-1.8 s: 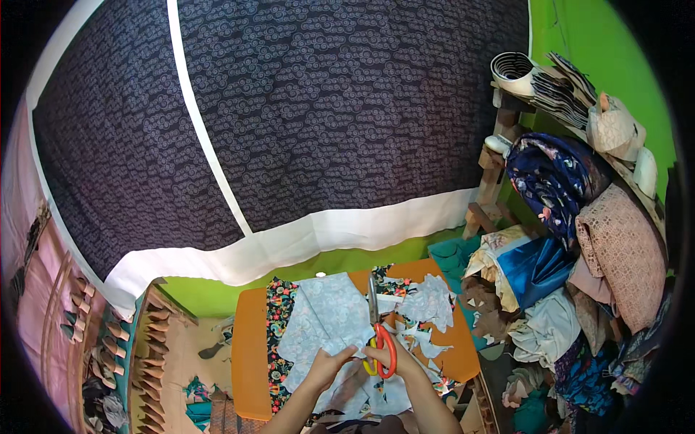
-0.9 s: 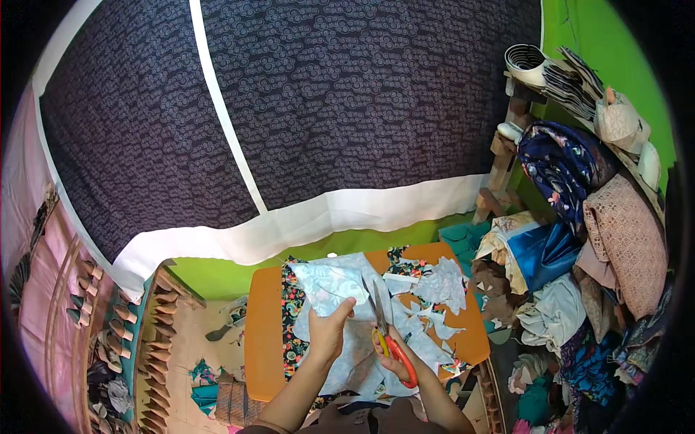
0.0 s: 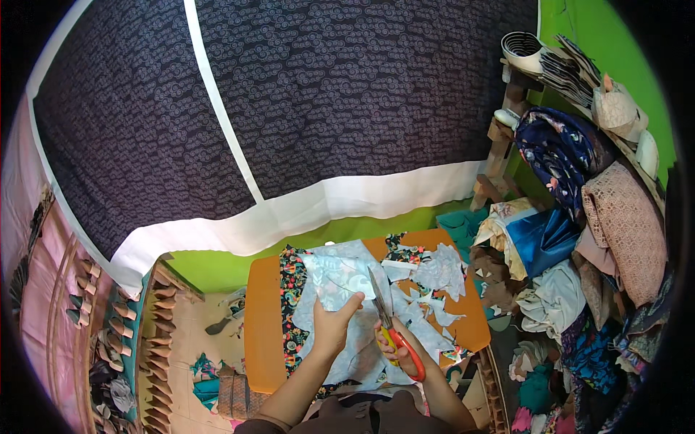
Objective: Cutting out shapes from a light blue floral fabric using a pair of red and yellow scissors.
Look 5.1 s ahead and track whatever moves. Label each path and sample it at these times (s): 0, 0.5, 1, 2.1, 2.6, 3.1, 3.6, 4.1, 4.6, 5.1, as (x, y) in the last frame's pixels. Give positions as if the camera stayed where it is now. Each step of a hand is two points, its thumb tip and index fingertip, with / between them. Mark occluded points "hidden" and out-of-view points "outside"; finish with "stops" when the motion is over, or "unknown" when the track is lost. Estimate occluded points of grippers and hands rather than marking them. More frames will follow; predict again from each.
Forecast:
small light blue floral fabric piece: (339, 280) (335, 282) (341, 285) (347, 288) (344, 290) (343, 290) (346, 292) (352, 294) (353, 301) (352, 303)
left hand: (360, 294)/(347, 284) (355, 296)/(340, 282) (360, 300)/(343, 285) (364, 308)/(348, 290) (362, 311)/(348, 292) (359, 313)/(343, 288) (361, 317)/(341, 280) (367, 322)/(349, 283) (364, 328)/(344, 279) (364, 337)/(349, 289)
right hand: (395, 339)/(373, 327) (397, 357)/(370, 326) (414, 355)/(374, 332) (406, 354)/(381, 340) (406, 353)/(381, 342) (402, 350)/(384, 343) (399, 342)/(386, 346) (403, 344)/(388, 346) (412, 354)/(382, 345) (411, 354)/(378, 344)

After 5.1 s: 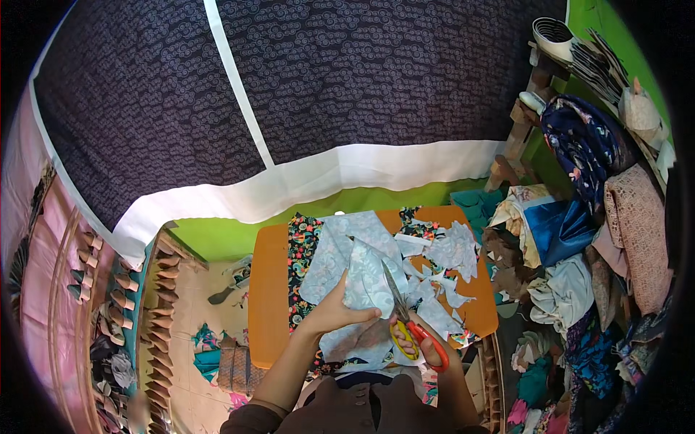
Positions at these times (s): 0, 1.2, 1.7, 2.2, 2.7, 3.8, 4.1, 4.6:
red and yellow scissors: (404, 317) (406, 318) (398, 321) (396, 321) (402, 316) (409, 316) (396, 318) (383, 319)
small light blue floral fabric piece: (368, 278) (368, 277) (359, 278) (354, 279) (358, 268) (363, 281) (346, 282) (338, 285)
left hand: (379, 316)/(365, 263) (372, 286)/(370, 281) (377, 294)/(372, 302) (374, 293)/(368, 302) (361, 269)/(362, 286) (382, 286)/(379, 293) (369, 286)/(365, 289) (361, 287)/(359, 290)
right hand: (430, 337)/(392, 324) (420, 334)/(395, 323) (407, 344)/(388, 326) (404, 336)/(385, 326) (414, 328)/(389, 323) (419, 328)/(396, 320) (409, 334)/(388, 323) (400, 329)/(374, 326)

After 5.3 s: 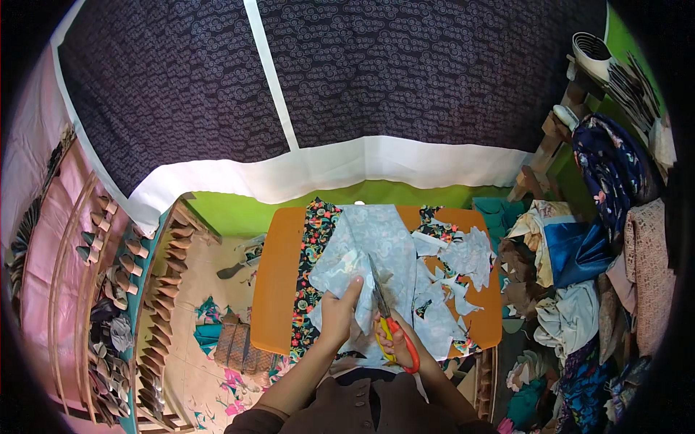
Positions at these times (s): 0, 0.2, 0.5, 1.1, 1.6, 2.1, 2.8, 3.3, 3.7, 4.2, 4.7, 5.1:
red and yellow scissors: (386, 316) (386, 317) (388, 319) (401, 321) (390, 325) (386, 331) stops
small light blue floral fabric piece: (347, 277) (354, 278) (351, 278) (368, 287) (356, 283) (356, 288) (357, 294) (355, 292) (358, 294) stops
left hand: (360, 280)/(361, 282) (358, 285)/(360, 284) (344, 284)/(351, 277) (360, 284)/(357, 287) (351, 284)/(351, 289) (361, 291)/(346, 298) (365, 301)/(355, 301) (365, 300)/(345, 306) (367, 300)/(349, 306) (363, 293)/(361, 296) (362, 290)/(359, 292) (368, 294)/(362, 297)
right hand: (399, 330)/(374, 321) (403, 333)/(375, 321) (399, 336)/(379, 324) (420, 333)/(391, 330) (409, 338)/(379, 333) (397, 348)/(376, 333) (391, 350)/(374, 334) (393, 347)/(370, 339) (395, 345)/(370, 343) (395, 351)/(371, 330) stops

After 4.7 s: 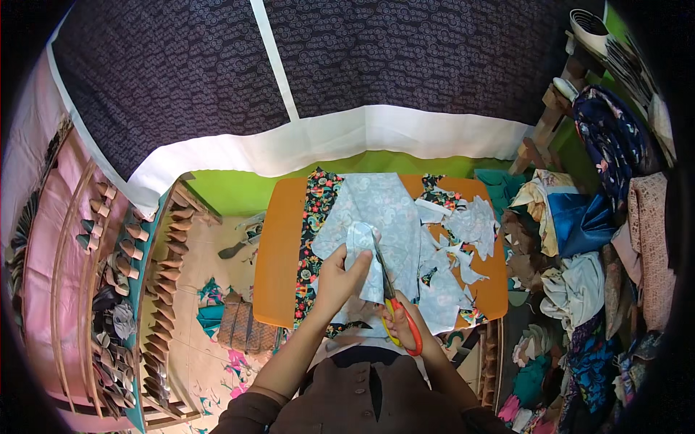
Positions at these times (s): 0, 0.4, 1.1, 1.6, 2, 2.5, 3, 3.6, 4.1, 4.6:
red and yellow scissors: (390, 296) (391, 296) (394, 297) (396, 296) (397, 297) (400, 298) (395, 296) (393, 294) (396, 294) (439, 276)
small light blue floral fabric piece: (364, 250) (367, 252) (368, 257) (369, 255) (365, 258) (369, 258) (363, 264) (362, 261) (368, 262) (394, 257)
left hand: (368, 252)/(365, 255) (375, 256)/(368, 261) (378, 261)/(377, 260) (377, 253)/(366, 266) (373, 255)/(358, 265) (378, 254)/(365, 264) (375, 254)/(361, 263) (375, 260)/(358, 269) (378, 263)/(359, 272) (387, 239)/(386, 256)
right hand: (399, 309)/(381, 302) (400, 315)/(380, 297) (405, 314)/(383, 303) (411, 313)/(384, 300) (408, 317)/(387, 300) (408, 317)/(389, 302) (406, 315)/(386, 300) (403, 312)/(383, 299) (406, 310)/(387, 299) (444, 274)/(425, 280)

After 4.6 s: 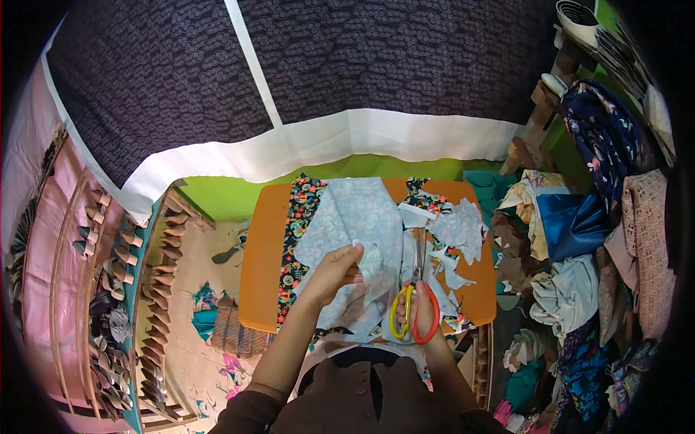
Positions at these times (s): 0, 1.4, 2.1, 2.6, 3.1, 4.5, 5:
red and yellow scissors: (418, 282) (406, 263) (378, 306) (375, 309) (389, 310) (415, 313) (400, 310)
small light blue floral fabric piece: (368, 264) (353, 258) (340, 243) (335, 250) (349, 254) (366, 257) (355, 256)
left hand: (361, 247)/(360, 263) (353, 263)/(359, 259) (361, 261)/(341, 265) (359, 270)/(337, 272) (373, 271)/(351, 273) (389, 272)/(369, 260) (376, 272)/(362, 257)
right hand: (422, 281)/(404, 286) (393, 277)/(397, 261) (365, 327)/(369, 301) (367, 328)/(368, 304) (394, 330)/(381, 312) (415, 323)/(405, 317) (398, 317)/(392, 318)

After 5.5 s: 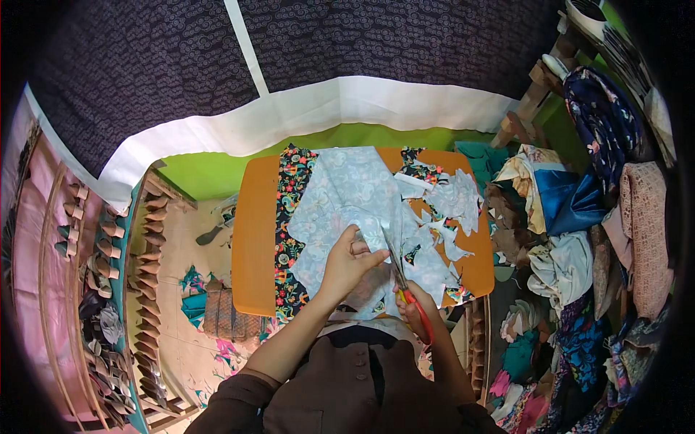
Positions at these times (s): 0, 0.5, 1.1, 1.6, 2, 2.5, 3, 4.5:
small light blue floral fabric piece: (365, 230) (369, 224) (380, 223) (381, 228) (380, 228) (376, 226) (376, 229) (377, 233)
left hand: (386, 252)/(371, 232) (388, 255)/(367, 227) (392, 264)/(376, 242) (396, 256)/(380, 242) (395, 251)/(376, 240) (393, 248)/(374, 236) (392, 257)/(375, 236) (395, 253)/(374, 247)
right hand: (404, 296)/(396, 295) (401, 291)/(395, 288) (413, 285)/(395, 284) (418, 287)/(400, 290) (411, 292)/(391, 291) (415, 287)/(390, 289) (423, 293)/(399, 291) (418, 299)/(393, 294)

